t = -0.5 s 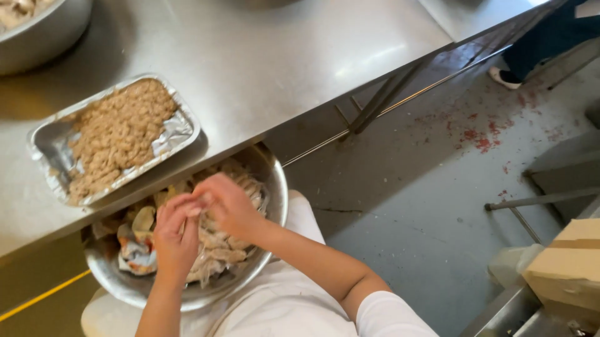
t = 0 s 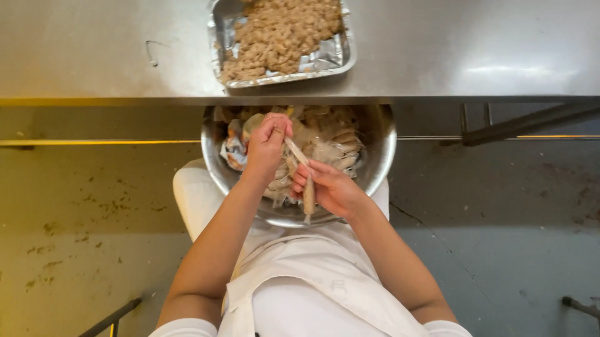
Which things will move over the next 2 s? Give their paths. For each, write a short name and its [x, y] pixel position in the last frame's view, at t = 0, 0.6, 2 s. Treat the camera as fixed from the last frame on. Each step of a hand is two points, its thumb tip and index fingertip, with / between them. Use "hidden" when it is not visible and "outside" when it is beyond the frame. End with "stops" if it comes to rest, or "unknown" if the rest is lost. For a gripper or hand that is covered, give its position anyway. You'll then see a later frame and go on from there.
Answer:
sausage in pale casing: [307, 187] [307, 182] [321, 146]
left hand: [281, 117]/[289, 137] [298, 169]/[312, 155] [320, 147]/[327, 159]
right hand: [307, 169]/[305, 177] [311, 168]/[305, 178] [312, 142]/[313, 134]

